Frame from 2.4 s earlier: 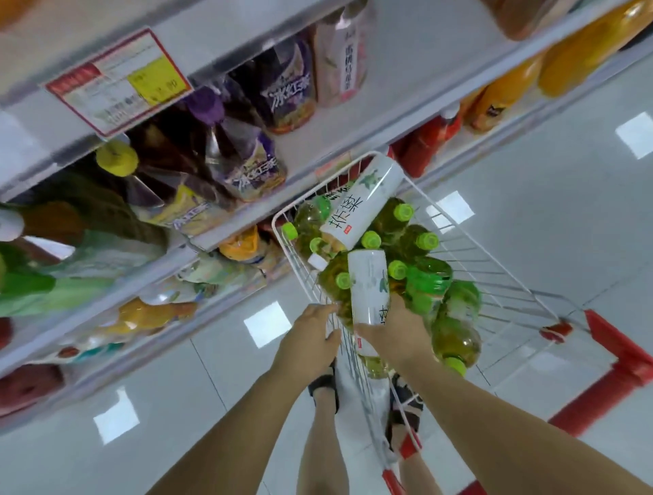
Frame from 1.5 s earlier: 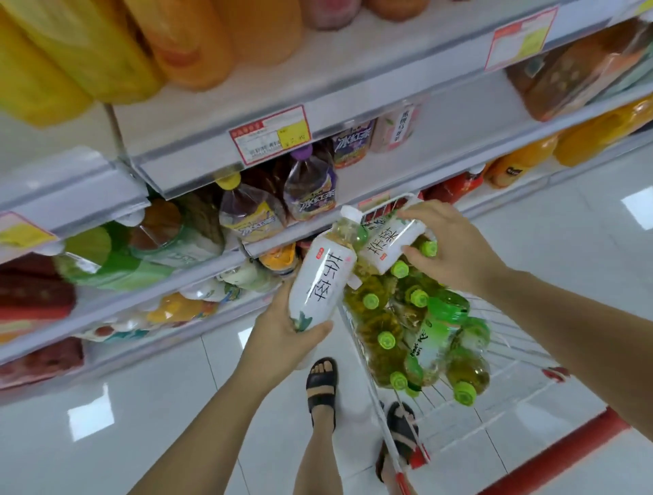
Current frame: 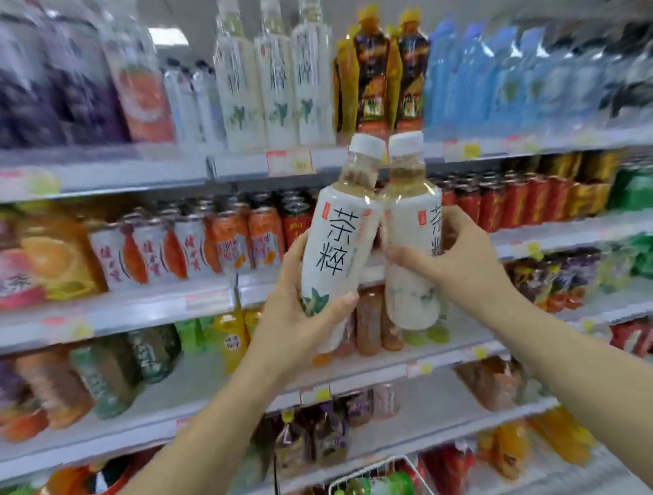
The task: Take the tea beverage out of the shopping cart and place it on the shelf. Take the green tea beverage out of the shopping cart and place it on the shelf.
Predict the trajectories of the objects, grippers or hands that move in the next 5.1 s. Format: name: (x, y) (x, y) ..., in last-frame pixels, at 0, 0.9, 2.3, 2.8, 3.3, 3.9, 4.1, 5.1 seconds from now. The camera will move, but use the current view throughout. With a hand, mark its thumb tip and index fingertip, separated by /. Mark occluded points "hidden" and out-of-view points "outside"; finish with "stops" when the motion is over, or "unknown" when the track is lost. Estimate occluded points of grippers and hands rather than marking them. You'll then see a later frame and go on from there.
white-label tea bottle: (340, 243) (198, 41) hidden hidden hidden hidden hidden hidden
white-label tea bottle: (412, 240) (269, 54) hidden hidden hidden hidden hidden hidden
left hand: (356, 293)/(319, 226) (232, 75)/(176, 22) (370, 385)/(381, 382) outside outside (609, 472)/(607, 464) (571, 446)/(565, 438) outside
right hand: (386, 254)/(413, 218) (219, 44)/(256, 29) (436, 423)/(431, 409) outside outside outside (626, 454)/(612, 455) outside

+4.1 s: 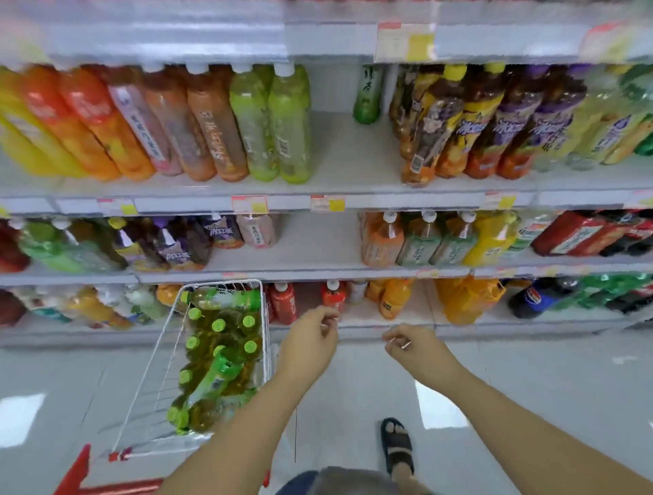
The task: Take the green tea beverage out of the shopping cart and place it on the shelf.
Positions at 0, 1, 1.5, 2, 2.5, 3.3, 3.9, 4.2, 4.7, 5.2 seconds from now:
small green tea bottle: (212, 412) (221, 409) (229, 409) (173, 353) (246, 201) (335, 123) (342, 132) (339, 146) (344, 129) (338, 119)
small green tea bottle: (212, 380) (213, 383) (210, 391) (217, 304) (302, 192) (378, 127) (380, 130) (379, 128) (368, 113) (366, 105)
left hand: (333, 321)/(340, 312) (183, 419)/(155, 420) (187, 413)/(173, 411) (161, 333)/(141, 323) (234, 177)/(220, 150) (343, 94)/(332, 71) (353, 132)/(323, 100) (343, 160)/(321, 138) (337, 125)/(328, 114) (344, 145)/(342, 123)
right hand: (389, 341)/(382, 337) (222, 370)/(205, 356) (204, 395)/(208, 380) (225, 320)/(214, 297) (303, 228)/(310, 186) (364, 151)/(381, 128) (371, 169)/(387, 149) (374, 183)/(364, 168) (361, 146)/(356, 120) (364, 172)/(361, 156)

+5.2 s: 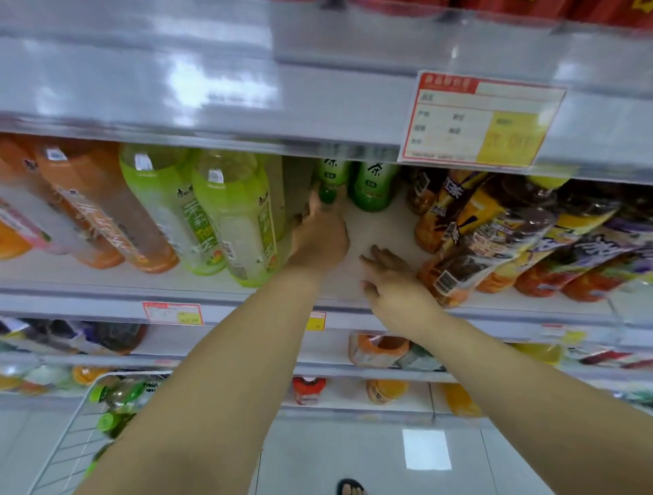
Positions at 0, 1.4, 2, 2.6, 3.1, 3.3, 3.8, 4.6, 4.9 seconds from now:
small green tea bottle: (332, 178) hidden hidden hidden hidden hidden (308, 187) hidden hidden
small green tea bottle: (131, 392) (131, 392) (131, 392) (140, 403) (78, 455) (47, 484) (440, 293) (394, 239) (393, 240)
small green tea bottle: hidden outside outside outside outside outside (283, 357) (329, 234) (328, 230)
left hand: (336, 221)/(337, 186) outside outside outside outside outside (346, 385)/(279, 284) (330, 275)/(302, 238) (347, 295)/(347, 257)
right hand: (362, 275)/(360, 244) outside/(113, 484) outside (144, 422)/(151, 384) (90, 486)/(87, 430) outside/(64, 446) (371, 341)/(392, 293) (379, 286)/(406, 251) (363, 305)/(357, 275)

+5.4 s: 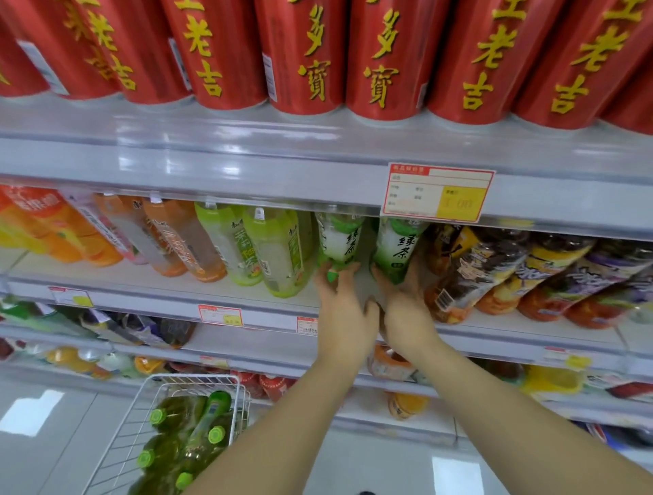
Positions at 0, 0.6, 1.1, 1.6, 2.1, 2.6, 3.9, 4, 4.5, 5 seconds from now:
small green tea bottle: (398, 247) (392, 231) (395, 221) (395, 221) (395, 221) (395, 221) (395, 221) (395, 221) (395, 221) hidden
small green tea bottle: (339, 240) (350, 220) (345, 210) (345, 210) (345, 210) (345, 210) (345, 210) (345, 210) (345, 210) hidden
small green tea bottle: (215, 433) (215, 433) (215, 433) (211, 442) (157, 470) outside (82, 488) (89, 466) (339, 311) (342, 248)
small green tea bottle: (214, 425) (214, 425) (214, 425) (214, 425) (214, 425) (214, 425) (179, 407) (194, 404) (429, 300) (391, 260)
left hand: (368, 296)/(355, 261) (348, 272)/(355, 240) outside outside outside outside (129, 494)/(81, 475) (140, 479)/(84, 455) (365, 338)/(327, 279) (367, 256)/(331, 224)
right hand: (371, 299)/(373, 254) (378, 279)/(369, 242) (219, 467)/(209, 460) (214, 452)/(206, 433) (163, 467)/(152, 466) (103, 469)/(95, 453) (160, 455)/(157, 406) (163, 463)/(167, 401) (386, 328)/(423, 283) (366, 273)/(404, 245)

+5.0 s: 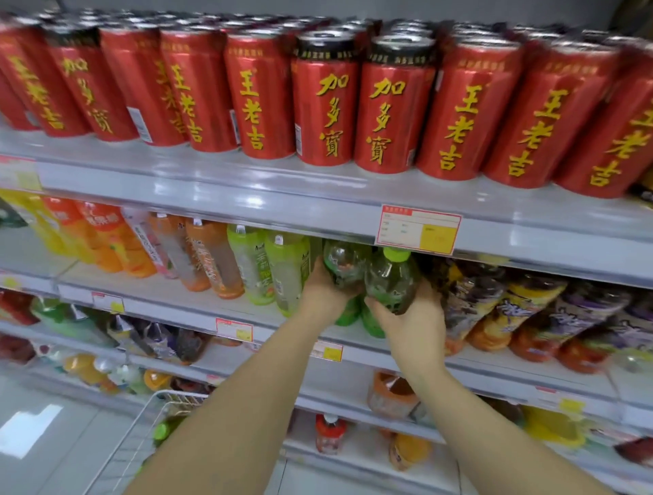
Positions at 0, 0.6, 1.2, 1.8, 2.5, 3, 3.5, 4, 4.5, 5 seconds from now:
small green tea bottle: (347, 276) (353, 262) (353, 262) (353, 262) (353, 262) (353, 262) (353, 262) (353, 262) hidden hidden
small green tea bottle: outside outside outside (180, 489) (199, 458) (345, 314) (355, 281) (367, 283) hidden hidden
left hand: (368, 284)/(339, 254) (329, 328)/(333, 301) outside outside outside/(210, 418) (341, 345)/(328, 299) (371, 305)/(346, 272) (286, 378)/(289, 349) outside (140, 485)/(124, 473)
right hand: (366, 297)/(401, 276) (375, 356)/(399, 319) outside/(178, 493) (176, 492)/(174, 481) (191, 468)/(161, 465) (387, 380)/(392, 343) (391, 387)/(389, 346) (348, 413)/(342, 385) outside/(191, 486) (169, 447)/(158, 428)

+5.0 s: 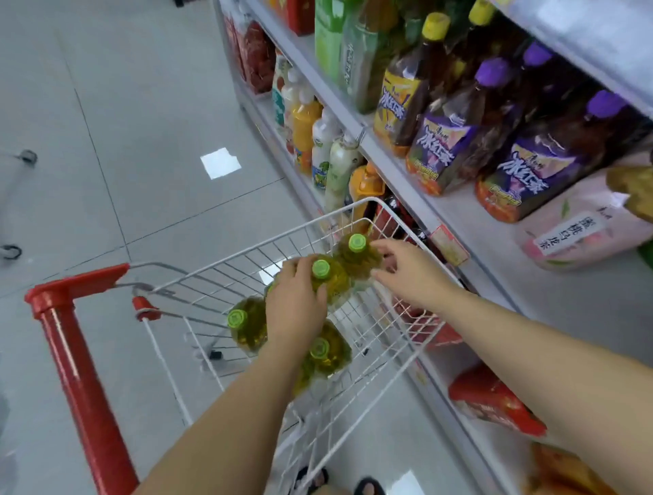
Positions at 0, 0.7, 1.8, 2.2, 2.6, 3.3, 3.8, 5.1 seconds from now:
large green tea bottle: (357, 259) (366, 258) outside outside outside outside outside hidden
left hand: (323, 280)/(314, 252) (345, 270)/(339, 240) (632, 366)/outside outside outside outside outside (290, 242)/(301, 218)
right hand: (370, 269)/(367, 238) (355, 244)/(362, 227) outside outside outside outside outside (311, 271)/(315, 257)

